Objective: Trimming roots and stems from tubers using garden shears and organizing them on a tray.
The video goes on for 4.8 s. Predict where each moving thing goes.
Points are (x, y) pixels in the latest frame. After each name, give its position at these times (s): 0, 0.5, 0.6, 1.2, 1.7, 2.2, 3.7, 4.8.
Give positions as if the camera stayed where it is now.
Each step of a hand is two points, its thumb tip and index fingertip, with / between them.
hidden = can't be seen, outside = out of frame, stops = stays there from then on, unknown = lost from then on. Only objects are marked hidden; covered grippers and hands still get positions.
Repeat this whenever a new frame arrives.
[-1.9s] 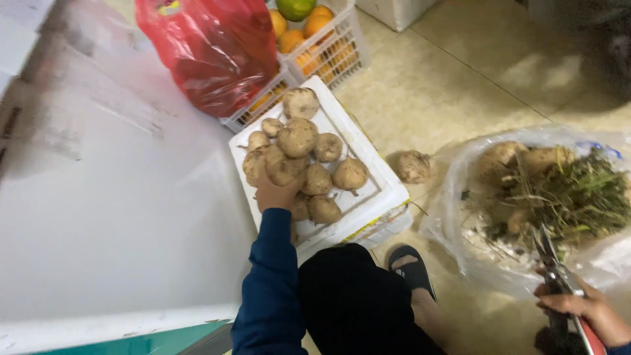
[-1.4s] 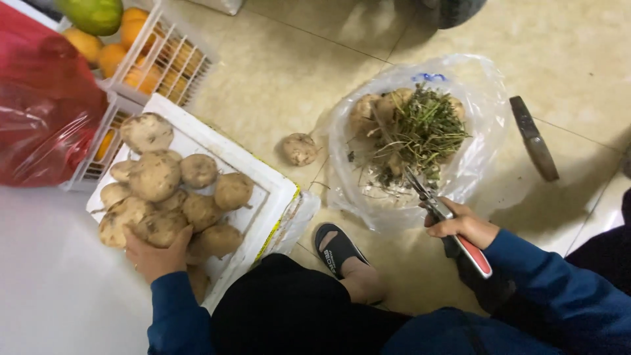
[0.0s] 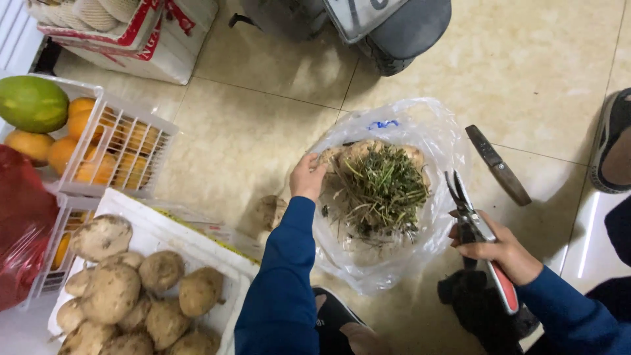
red-handled garden shears: (478, 232) (492, 219) (490, 219) (485, 230) (479, 241) (466, 246) (469, 233) (451, 230)
pile of green stem trimmings: (385, 183) (385, 183) (404, 197) (379, 229) (343, 232) (343, 239) (369, 226) (369, 226)
large flattened tuber: hidden hidden hidden (408, 203) (408, 203) (408, 203) (439, 222) (450, 229)
left hand: (324, 167)/(317, 157) (410, 147)/(392, 128) (422, 173)/(404, 142) (368, 236)/(374, 208) (321, 258)/(340, 238) (324, 263)/(334, 240) (384, 238)/(402, 209) (387, 245)/(411, 218)
right hand: (468, 252)/(453, 221) (475, 236)/(464, 203) (474, 237)/(464, 205) (465, 249)/(461, 211) (460, 260)/(455, 221) (450, 266)/(446, 228) (463, 256)/(456, 223) (445, 251)/(437, 227)

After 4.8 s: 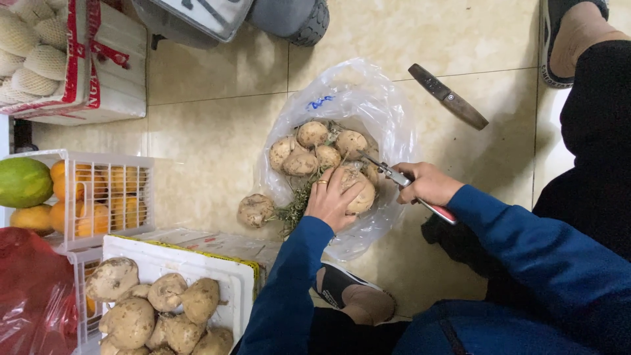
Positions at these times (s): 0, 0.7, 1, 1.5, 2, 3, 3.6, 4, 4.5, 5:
red-handled garden shears: (402, 180) (401, 210) (387, 205) (375, 201) (384, 197) (366, 164) (385, 193) (378, 210) (354, 245) (384, 210)
large flattened tuber: (355, 192) (343, 147) (347, 142) (351, 140) (319, 123) (292, 237) (270, 250) (255, 265) (262, 256) (250, 266)
left hand: (352, 213)/(362, 182) (347, 168)/(340, 138) (348, 165)/(335, 138) (351, 163)/(333, 139) (322, 130)/(295, 116) (281, 186)/(295, 179) (266, 216)/(300, 198) (269, 211)/(294, 207) (277, 210)/(297, 205) (261, 214)/(290, 196)
right hand: (401, 202)/(391, 181) (418, 229)/(404, 205) (393, 225)/(398, 211) (388, 216)/(384, 200) (396, 215)/(393, 201) (365, 194)/(366, 143) (377, 225)/(369, 173) (374, 246)/(357, 186) (363, 267)/(337, 216) (376, 247)/(364, 186)

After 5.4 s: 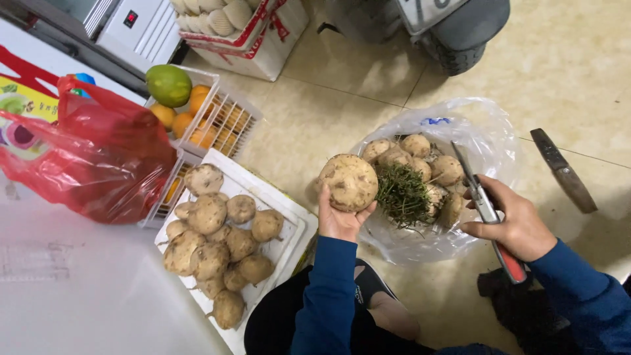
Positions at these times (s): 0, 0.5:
red-handled garden shears: (485, 209) (439, 236)
left hand: (326, 186)/(341, 173) (349, 184)/(336, 179)
right hand: (466, 233)/(468, 181) (425, 264)/(417, 210)

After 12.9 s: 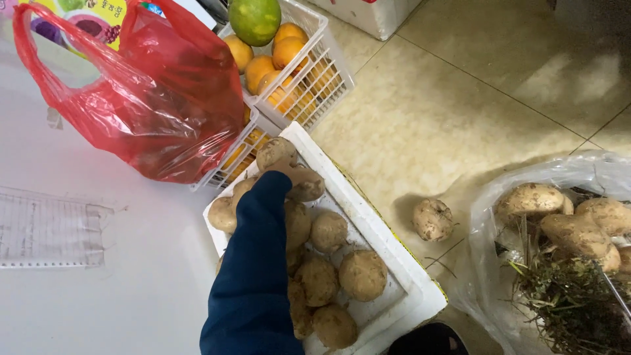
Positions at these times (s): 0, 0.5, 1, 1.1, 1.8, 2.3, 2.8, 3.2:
mud-streaked oval tuber: (305, 184) (292, 188) stops
small round tuber: (328, 232) (328, 232) (328, 232) (328, 232) (333, 209) (324, 199) stops
left hand: (310, 156)/(295, 154) (311, 207)/(290, 185) (292, 232)/(297, 187) (292, 226)/(291, 187) (340, 212)/(330, 188) (355, 242)/(346, 239) (296, 214)/(277, 193) (311, 231)/(291, 194)

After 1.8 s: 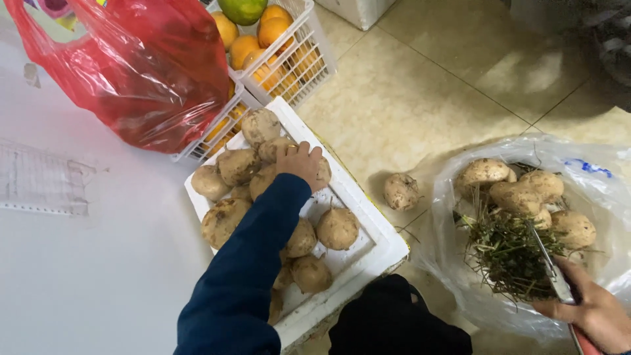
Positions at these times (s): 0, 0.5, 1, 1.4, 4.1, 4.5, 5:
red-handled garden shears: (560, 286) (561, 281) (569, 280) (571, 279) (579, 243) (584, 250) (629, 269)
small round tuber: (315, 173) (307, 163) stops
left hand: (322, 177)/(314, 154) (334, 201)/(327, 199) (282, 174)/(264, 155) (295, 193)/(278, 158) (217, 199)/(183, 204) (314, 274)/(287, 250) (343, 224)/(316, 188)
right hand: (536, 311)/(551, 262) (540, 305)/(552, 257) (545, 306)/(556, 263) (549, 306)/(567, 258) (588, 251)/(595, 209) (567, 288)/(564, 263) (600, 302)/(611, 253)

